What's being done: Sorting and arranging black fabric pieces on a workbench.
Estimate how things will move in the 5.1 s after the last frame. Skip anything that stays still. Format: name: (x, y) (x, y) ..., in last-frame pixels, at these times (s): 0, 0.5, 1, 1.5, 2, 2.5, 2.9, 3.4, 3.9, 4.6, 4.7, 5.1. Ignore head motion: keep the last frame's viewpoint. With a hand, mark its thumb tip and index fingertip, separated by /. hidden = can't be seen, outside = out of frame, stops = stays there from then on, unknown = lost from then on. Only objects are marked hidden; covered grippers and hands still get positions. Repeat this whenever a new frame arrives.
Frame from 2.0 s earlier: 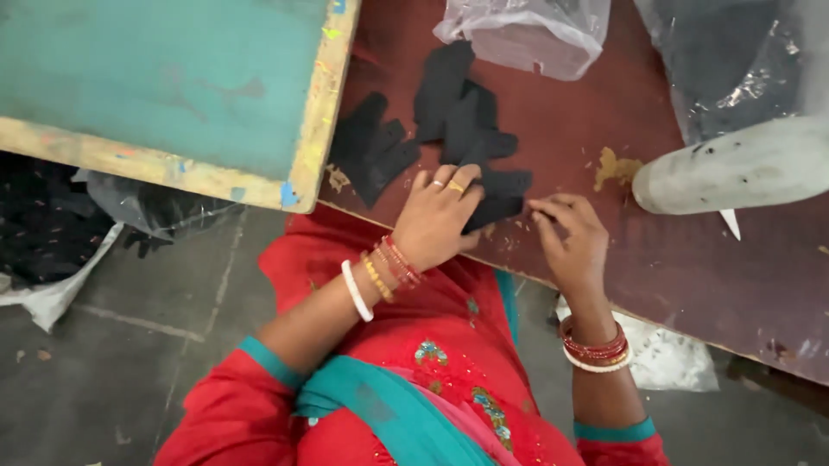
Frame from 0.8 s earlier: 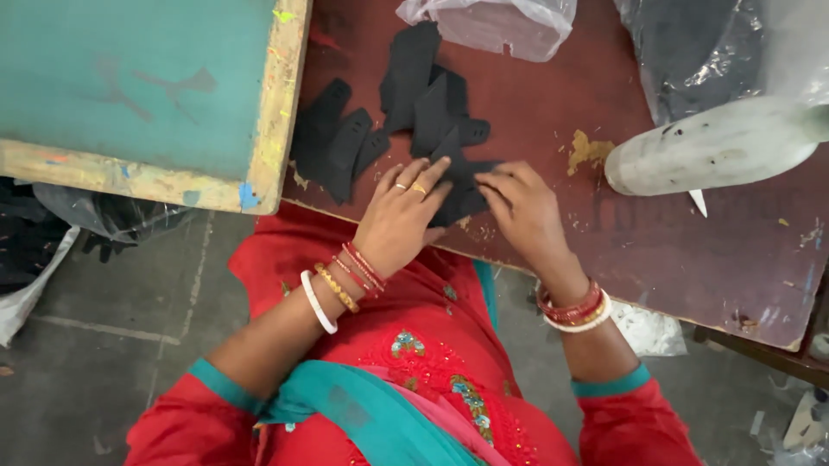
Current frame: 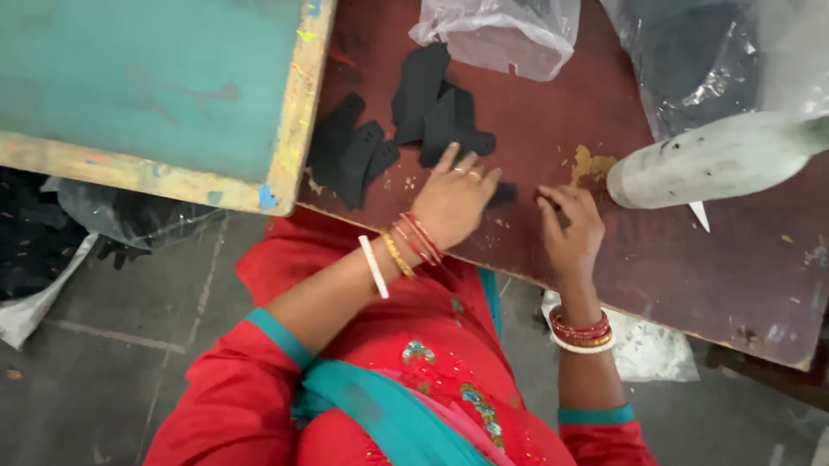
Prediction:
black fabric piece: (482, 194) (345, 139) (354, 158) (354, 158) (354, 158) (354, 158) (354, 158) hidden hidden hidden hidden hidden
black fabric piece: (452, 131) (452, 131) (490, 190) (483, 191) (479, 197) (457, 207) (473, 206) (376, 135) (359, 147) (359, 147) (359, 147) hidden
black fabric piece: hidden hidden hidden hidden hidden hidden hidden (455, 123) (483, 183) (490, 186) (491, 188) (379, 136)
left hand: (484, 203)/(491, 173) (397, 167)/(387, 118) (462, 211)/(471, 176) (465, 222)/(483, 161) (456, 236)/(469, 195) (438, 245)/(448, 224) (457, 239)/(466, 207) (413, 180)/(408, 148) (458, 208)/(470, 166) (471, 230)/(478, 191) (478, 232)/(481, 197) (423, 194)/(394, 146)
right hand: (542, 201)/(543, 188) (544, 204)/(548, 192) (532, 212)/(533, 199) (483, 214)/(479, 203) (525, 200)/(523, 185) (472, 213)/(465, 202) (541, 209)/(541, 196) (544, 205)/(546, 193) (541, 209)/(542, 196) (502, 228)/(499, 216) (522, 219)/(520, 206) (529, 210)/(529, 199)

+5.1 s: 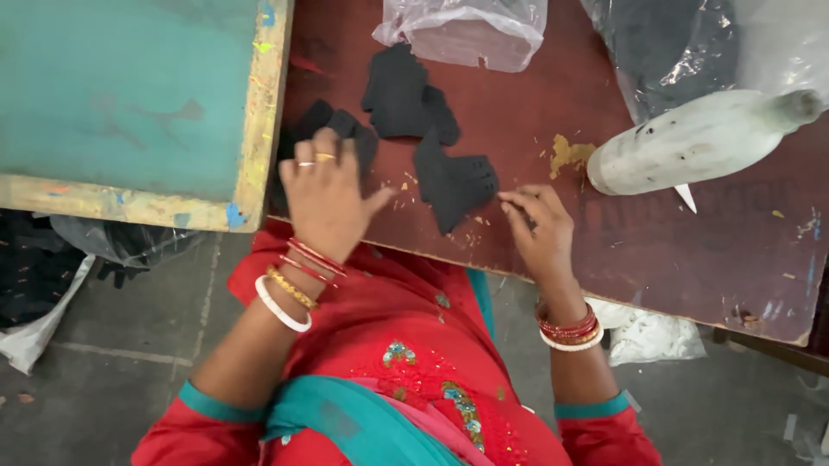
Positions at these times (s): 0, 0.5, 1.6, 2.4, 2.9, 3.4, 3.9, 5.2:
black fabric piece: (346, 144) (340, 161) hidden hidden hidden hidden hidden hidden
black fabric piece: (453, 185) (455, 187) (342, 143) (339, 161) (339, 161) (339, 161) hidden hidden
black fabric piece: hidden hidden (448, 202) (441, 203) (449, 199) (440, 195) (331, 157) (331, 157)
black fabric piece: hidden hidden hidden hidden (393, 97) (393, 97) (410, 104) (454, 202)
left hand: (396, 198)/(362, 153) (451, 228)/(460, 160) (406, 197)/(389, 131) (440, 236)/(435, 156) (446, 238)/(441, 143) (440, 208)/(451, 182) (385, 166)/(411, 94) (445, 244)/(453, 192)
right hand: (505, 206)/(504, 194) (466, 207)/(463, 195) (498, 215)/(496, 204) (455, 185)/(449, 174) (491, 188)/(488, 177) (517, 189)/(519, 177) (519, 193)/(522, 180) (464, 215)/(460, 202)

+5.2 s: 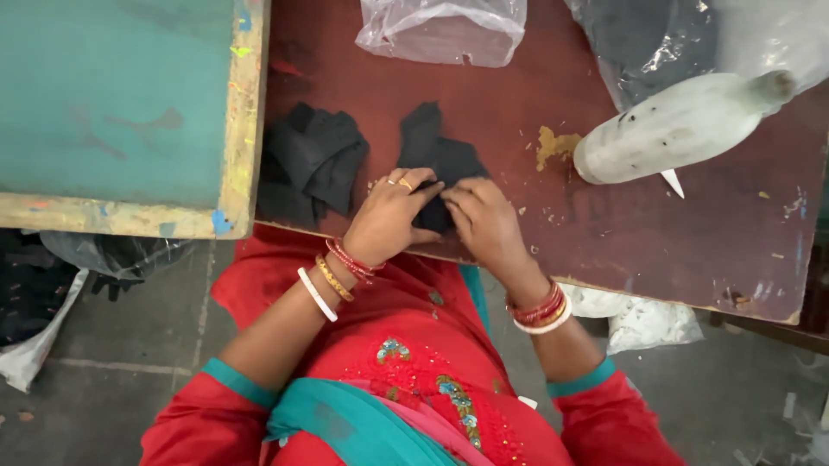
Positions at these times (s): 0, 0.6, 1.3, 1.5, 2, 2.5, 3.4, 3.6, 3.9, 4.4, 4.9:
black fabric piece: (442, 194) (454, 188) (334, 152) (334, 152) (334, 152) hidden hidden hidden hidden hidden hidden
black fabric piece: hidden hidden (447, 186) (451, 185) (425, 184) (331, 155) (331, 155) hidden hidden hidden hidden
black fabric piece: hidden hidden hidden hidden (458, 181) (451, 184) (434, 185) (339, 152) (335, 159) (335, 159) hidden
black fabric piece: hidden hidden hidden hidden hidden hidden hidden (451, 185) (450, 184) (457, 188) (375, 171)
left hand: (435, 236)/(440, 185) (453, 228)/(450, 185) (442, 228)/(440, 178) (444, 228)/(441, 177) (440, 219)/(430, 178) (444, 227)/(441, 177) (442, 215)/(430, 173) (376, 187)/(346, 146) (439, 227)/(444, 170) (448, 228)/(450, 167) (402, 195)/(381, 159)
right hand: (452, 206)/(447, 194) (501, 203)/(501, 191) (455, 205)/(451, 193) (459, 215)/(455, 205) (495, 215)/(494, 203) (473, 206)/(470, 195) (499, 206)/(498, 195) (499, 206)/(499, 193) (466, 211)/(462, 200) (468, 222)/(463, 212) (498, 211)/(496, 200)

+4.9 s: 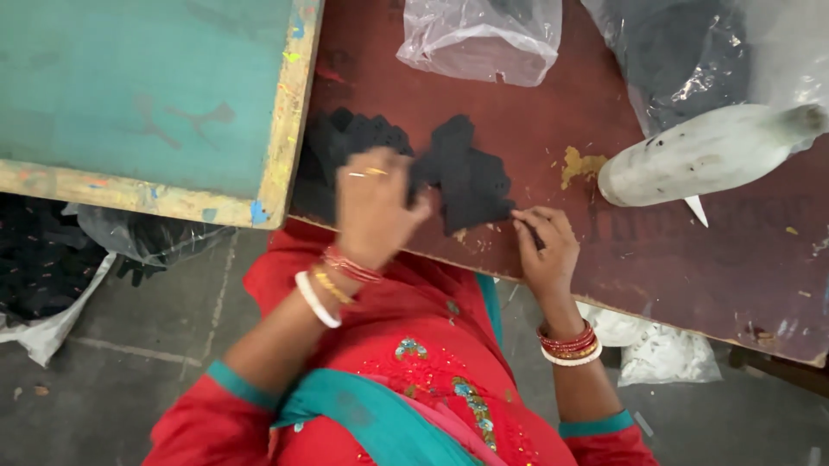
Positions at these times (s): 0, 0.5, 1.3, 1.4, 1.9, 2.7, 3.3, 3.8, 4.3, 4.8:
black fabric piece: (404, 175) (360, 163) (360, 163) (360, 163) (360, 163) (360, 163) hidden hidden hidden hidden
black fabric piece: (471, 205) (462, 200) (460, 220) (456, 221) (462, 228) (455, 186) (361, 159) stops
black fabric piece: hidden hidden hidden hidden hidden hidden (461, 168) (453, 214) (470, 221) (455, 221)
left hand: (429, 199)/(412, 164) (456, 228)/(464, 170) (452, 239)/(448, 194) (452, 240)/(447, 198) (452, 243)/(448, 199) (469, 198)/(482, 170) (442, 202)/(445, 172) (446, 233)/(454, 199) (460, 242)/(455, 196) (454, 243)/(444, 198)
right hand: (520, 222)/(519, 211) (477, 215)/(473, 205) (481, 200)/(476, 189) (471, 194)/(466, 183) (496, 213)/(490, 202) (524, 218)/(525, 207) (524, 216)/(525, 205) (469, 208)/(464, 199) (496, 206)/(491, 195) (465, 194)/(459, 184)

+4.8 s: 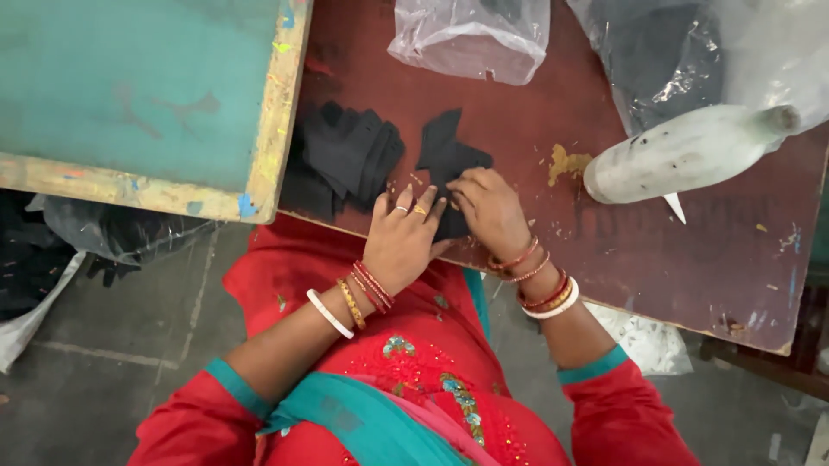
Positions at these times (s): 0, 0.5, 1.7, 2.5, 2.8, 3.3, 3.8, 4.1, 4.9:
black fabric piece: (449, 220) (466, 226) (369, 138) (379, 159) (379, 159) (379, 159) hidden hidden hidden
black fabric piece: (448, 154) (448, 154) (448, 154) (474, 199) (475, 197) (486, 206) (391, 151) (384, 162) (384, 162)
left hand: (448, 241)/(440, 197) (458, 242)/(474, 210) (395, 170)/(387, 142) (457, 236)/(471, 182) (457, 233)/(470, 180) (483, 232)/(504, 197) (428, 193)/(422, 159) (456, 235)/(465, 189) (456, 246)/(455, 205)
right hand: (460, 193)/(455, 184) (527, 210)/(528, 199) (532, 213)/(533, 202) (486, 218)/(484, 207) (481, 222)/(476, 211) (535, 225)/(537, 215) (529, 223)/(529, 212) (483, 224)/(479, 213) (481, 186)/(477, 175)

